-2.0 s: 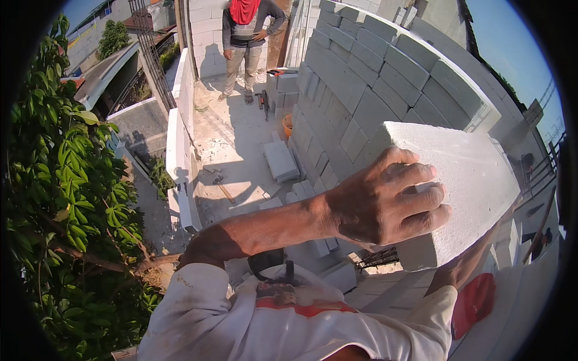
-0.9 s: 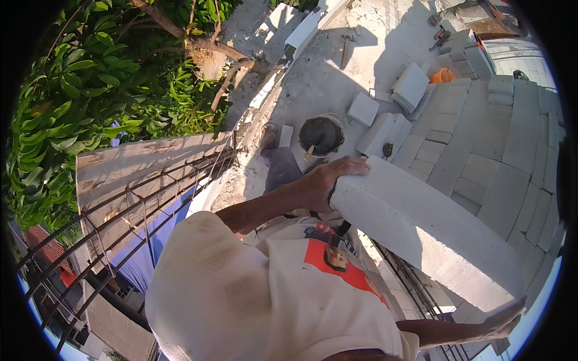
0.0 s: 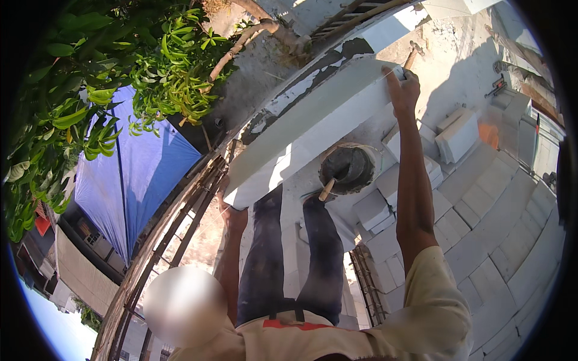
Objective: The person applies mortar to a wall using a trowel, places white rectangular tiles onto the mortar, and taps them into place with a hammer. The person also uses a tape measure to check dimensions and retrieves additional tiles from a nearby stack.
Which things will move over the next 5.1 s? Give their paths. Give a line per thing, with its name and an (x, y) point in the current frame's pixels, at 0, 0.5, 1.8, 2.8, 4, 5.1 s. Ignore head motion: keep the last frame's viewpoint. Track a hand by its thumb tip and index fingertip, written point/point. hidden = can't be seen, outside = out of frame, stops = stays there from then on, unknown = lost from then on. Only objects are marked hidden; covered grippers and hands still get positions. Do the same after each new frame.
large white rectangular block: (307, 135) (294, 120) (285, 122) (287, 114) (289, 96) (289, 96)
left hand: (246, 198)/(225, 183) (239, 184)/(223, 171) (234, 177)/(218, 167) (232, 172)/(215, 170) (258, 247)/(255, 234) (236, 266)/(240, 262)
right hand: (383, 68)/(393, 73) (356, 52)/(373, 55) (348, 86)/(323, 71) (343, 83)/(322, 67) (355, 252)/(357, 239) (252, 230)/(250, 224)

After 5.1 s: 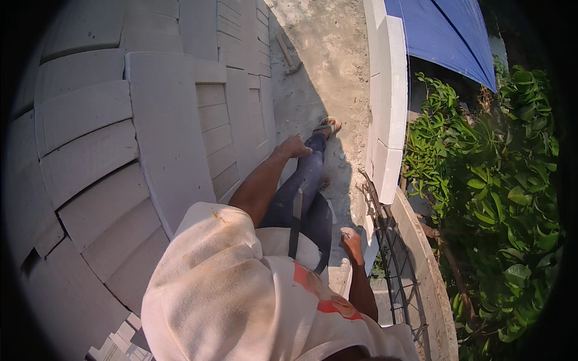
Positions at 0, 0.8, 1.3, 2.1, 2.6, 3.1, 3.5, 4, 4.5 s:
large white rectangular block: (368, 248) (368, 248) (368, 248) (368, 248) (368, 248) (368, 248) (368, 248) (360, 260) (362, 260)
wooden-handled claw hammer: (287, 56) (287, 56) (319, 98) (375, 284) (350, 314) (323, 277) (329, 250) (344, 249) (354, 246)
left hand: (309, 152)/(301, 140) (320, 178)/(309, 162) (318, 180)/(308, 165) (348, 257)/(353, 252) (335, 289)/(350, 292) (386, 282)/(393, 281) (368, 245)/(377, 242) (363, 242)/(368, 242) (368, 242)/(370, 241)
right hand: (342, 233)/(343, 227) (298, 75)/(293, 70) (314, 126)/(315, 118) (345, 255)/(371, 249) (341, 261)/(344, 261) (323, 253)/(322, 246) (325, 232)/(323, 227) (336, 231)/(338, 228) (350, 227)/(353, 226)

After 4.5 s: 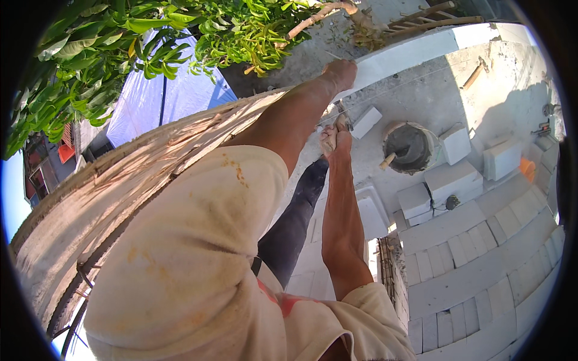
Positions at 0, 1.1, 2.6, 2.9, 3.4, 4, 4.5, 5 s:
large white rectangular block: (388, 61) (413, 68) (405, 58) (395, 63) (389, 63) (388, 61) (361, 81) (367, 81)
wooden-handled claw hammer: (338, 132) (379, 110) (391, 96) (377, 112) (359, 117) (338, 135) (279, 155) (293, 138)
left hand: (347, 79)/(348, 72) (359, 83)/(360, 46) (357, 82)/(357, 46) (364, 87)/(361, 49) (366, 87)/(362, 55) (365, 87)/(361, 53) (360, 83)/(360, 47) (361, 80)/(364, 56)
right hand: (339, 123)/(334, 122) (378, 105)/(374, 104) (391, 92)/(388, 91) (377, 111)/(374, 112) (361, 111)/(356, 111) (330, 138)/(329, 139) (286, 152)/(277, 153) (291, 136)/(288, 135)

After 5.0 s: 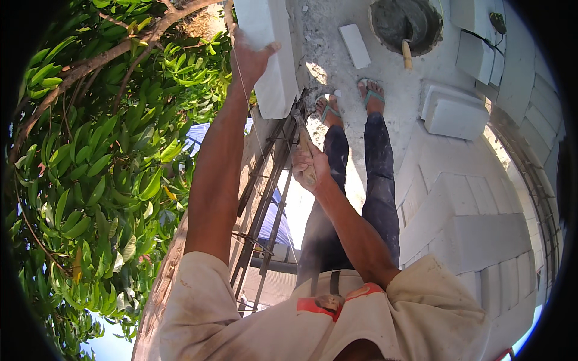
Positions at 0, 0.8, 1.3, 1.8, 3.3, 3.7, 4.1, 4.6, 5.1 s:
large white rectangular block: (269, 45) (272, 47) outside outside outside stops
wooden-handled claw hammer: (305, 144) (318, 107) (355, 127) (370, 121) (449, 65) stops
small white block piece: (355, 46) (355, 46) (355, 46) (355, 46) (350, 40) (372, 63) (381, 47) (403, 37) (411, 37)
wooden-handled mortar trowel: (406, 43) (406, 43) (406, 43) (406, 43) (405, 48) (428, 32) (417, 43) (421, 45) (426, 47)
left hand: (278, 43)/(251, 28) (281, 42)/(250, 28) (294, 40)/(257, 28) (292, 37)/(254, 24) (362, 58)/(334, 53) (371, 87)/(366, 79) (359, 58)/(370, 57) (378, 39)/(384, 44) (396, 57)/(387, 49)
right hand: (309, 140)/(302, 145) (316, 108)/(313, 119) (356, 124)/(354, 135) (370, 131)/(374, 134) (402, 46)/(409, 45) (427, 46)/(433, 48) (431, 64)/(431, 63) (442, 81)/(442, 71) (444, 84)/(443, 71)

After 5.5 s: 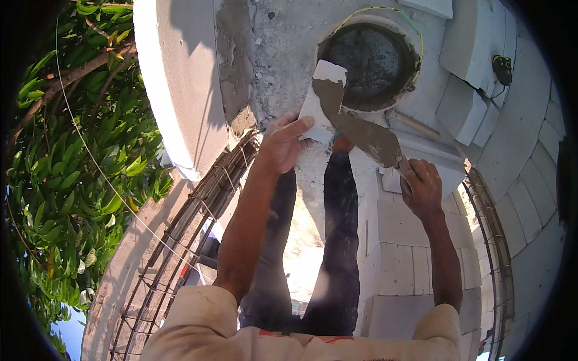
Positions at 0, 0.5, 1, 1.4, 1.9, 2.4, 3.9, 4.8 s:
small white block piece: (322, 102) (323, 113) (317, 108) (301, 127) (307, 128) (303, 139) (251, 191) (242, 178)
wooden-handled mortar trowel: (377, 144) (378, 90) (361, 114) (385, 107) (370, 123) (363, 119) (384, 88) (384, 88)
left hand: (308, 118)/(318, 108) (301, 136)/(311, 123) (290, 126)/(307, 122) (262, 157)/(289, 138) (256, 156)/(292, 141) (256, 163)/(287, 149) (236, 217)/(243, 207) (226, 208)/(225, 197)
right hand: (404, 176)/(404, 164) (401, 132)/(399, 110) (367, 168)/(368, 155) (395, 166)/(388, 142) (379, 175)/(383, 161) (391, 165)/(391, 146) (254, 207)/(260, 204) (246, 186)/(246, 189)

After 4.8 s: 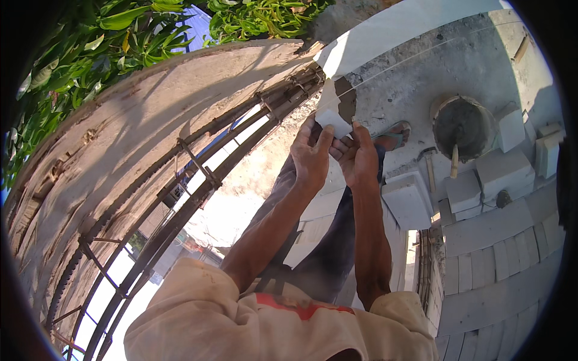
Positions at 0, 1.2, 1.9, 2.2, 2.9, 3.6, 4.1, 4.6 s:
wooden-handled claw hammer: (430, 170) (430, 170) (425, 166) (421, 165) (366, 166) (315, 116) (369, 148) (344, 119)
small white block piece: (336, 108) (311, 74) (274, 67) (289, 70) (294, 65) (306, 72) (311, 72) (311, 72)
left hand: (328, 127)/(320, 113) (335, 99)/(321, 69) (276, 80)/(268, 64) (291, 79)/(283, 63) (300, 78)/(291, 64) (311, 80)/(304, 72) (342, 121)/(329, 101) (341, 100)/(324, 87)
right hand: (358, 124)/(344, 123) (333, 99)/(326, 95) (423, 177)/(428, 175) (421, 165)/(425, 161) (368, 150)/(360, 152) (332, 99)/(327, 98) (361, 152)/(370, 137) (346, 140)/(347, 112)

